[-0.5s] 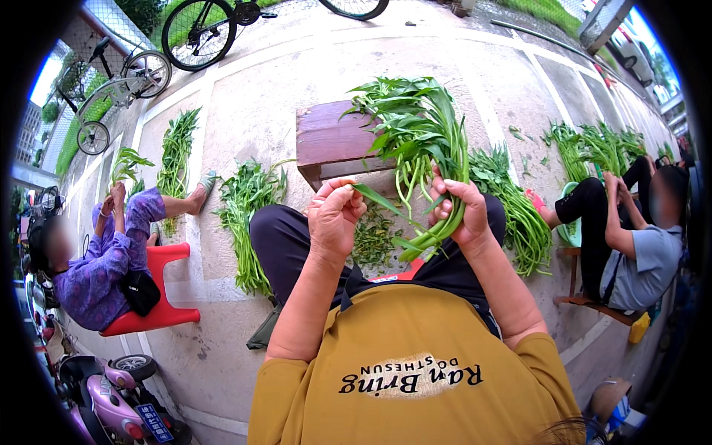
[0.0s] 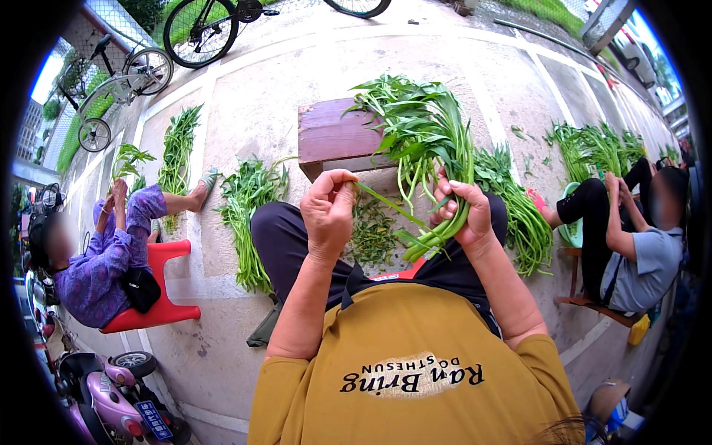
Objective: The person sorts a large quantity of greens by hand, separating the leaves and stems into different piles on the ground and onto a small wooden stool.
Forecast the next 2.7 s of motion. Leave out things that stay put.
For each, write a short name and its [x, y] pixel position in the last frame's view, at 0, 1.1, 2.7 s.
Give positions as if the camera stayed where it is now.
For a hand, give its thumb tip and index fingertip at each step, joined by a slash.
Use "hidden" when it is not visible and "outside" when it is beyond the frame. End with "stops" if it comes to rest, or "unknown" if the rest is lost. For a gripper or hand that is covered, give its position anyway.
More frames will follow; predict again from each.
left hand: [351, 181]/[354, 179] [391, 245]/[410, 229] [381, 239]/[385, 210]

